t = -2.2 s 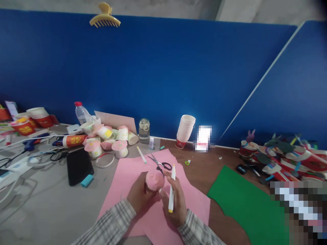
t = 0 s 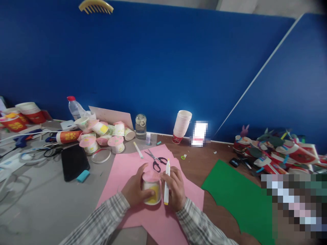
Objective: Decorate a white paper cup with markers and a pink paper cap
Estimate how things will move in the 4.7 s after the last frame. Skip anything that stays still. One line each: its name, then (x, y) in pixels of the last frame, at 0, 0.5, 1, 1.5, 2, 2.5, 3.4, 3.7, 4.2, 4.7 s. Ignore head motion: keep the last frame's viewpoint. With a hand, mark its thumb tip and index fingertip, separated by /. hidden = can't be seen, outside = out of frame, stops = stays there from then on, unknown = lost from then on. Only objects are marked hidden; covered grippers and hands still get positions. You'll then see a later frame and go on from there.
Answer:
white paper cup with yellow coloring: hidden (152, 195) (151, 202) (149, 184) stops
pink paper cap: (152, 174) (153, 173) (160, 172) (166, 164) (159, 164) (151, 160) (149, 159) (150, 161) (148, 163) (148, 164)
white marker with yellow end: (167, 182) (170, 178) (174, 170) (183, 166) (176, 167) (168, 164) (165, 162) (163, 162) stops
right hand: (162, 181)/(159, 173) (165, 177)/(162, 170) (171, 170)/(169, 161) (178, 165)/(178, 158) (170, 166)/(171, 158) (162, 163)/(163, 156) (158, 163)/(160, 154) (157, 163)/(158, 155) (155, 163)/(156, 156) (156, 164)/(156, 156)

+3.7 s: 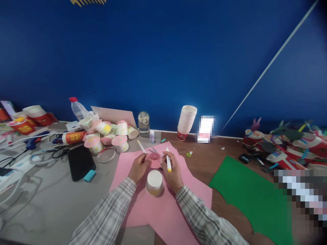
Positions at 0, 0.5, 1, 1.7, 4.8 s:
white paper cup with yellow coloring: (155, 183) (155, 183) (155, 183) (155, 183) (158, 190)
pink paper cap: (154, 160) (153, 161) (153, 163) (154, 163) (157, 179)
white marker with yellow end: (168, 161) (166, 162) (166, 161) (168, 160) (167, 197)
left hand: (151, 160)/(153, 158) (153, 159)/(154, 158) (154, 162)/(154, 157) (154, 163)/(152, 157) (157, 191)/(155, 179)
right hand: (162, 161)/(163, 153) (160, 162)/(160, 155) (161, 162)/(161, 155) (163, 160)/(163, 154) (162, 196)/(155, 191)

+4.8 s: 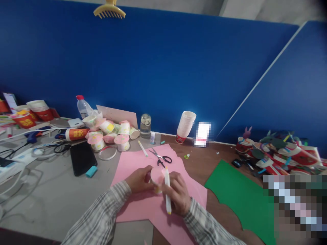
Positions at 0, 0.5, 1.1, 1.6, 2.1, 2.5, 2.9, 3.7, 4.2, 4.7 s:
white paper cup with yellow coloring: (157, 187) (158, 187) (159, 188) (161, 188) (160, 180) (159, 181) (161, 181) (160, 180) (160, 181) hidden
white marker with yellow end: (168, 191) (171, 169) (165, 172) (182, 168) (178, 173) (177, 172) (177, 172) (178, 168) (179, 165) (166, 171)
right hand: (162, 191)/(157, 184) (166, 174)/(164, 160) (155, 183)/(157, 164) (175, 167)/(177, 159) (167, 171)/(171, 163) stops

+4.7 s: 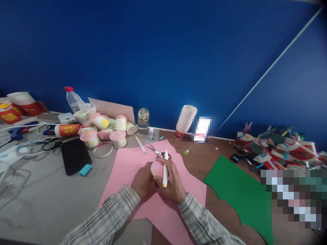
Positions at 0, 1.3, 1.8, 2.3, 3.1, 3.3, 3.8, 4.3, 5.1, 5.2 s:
white marker with yellow end: (166, 169) (166, 168) (167, 168) (168, 168) (168, 170) (176, 169) (176, 176) (175, 170) (176, 170) (174, 169)
right hand: (157, 175)/(159, 160) (157, 172)/(160, 160) (158, 173)/(160, 161) (158, 175)/(162, 158) (157, 174)/(161, 162) (166, 172)/(172, 158) (166, 178)/(168, 168) (167, 171)/(167, 163) (167, 172)/(169, 161) (164, 173)/(168, 159)

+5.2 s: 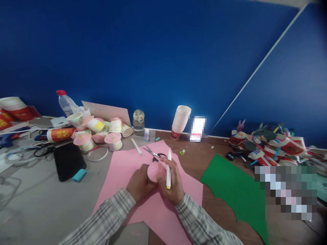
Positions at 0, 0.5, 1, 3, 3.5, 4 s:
white marker with yellow end: (169, 169) (169, 169) (165, 170) (164, 171) (175, 166) (174, 168)
right hand: (159, 174)/(163, 160) (161, 170)/(164, 159) (154, 177)/(159, 162) (153, 177)/(157, 162) (163, 170)/(171, 156) (169, 168)/(169, 159)

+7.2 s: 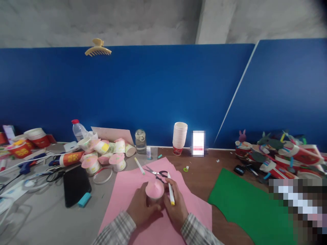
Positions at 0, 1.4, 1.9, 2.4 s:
right hand: (166, 196)/(165, 180) (161, 195)/(166, 182) (161, 190)/(167, 180) (163, 188)/(167, 180)

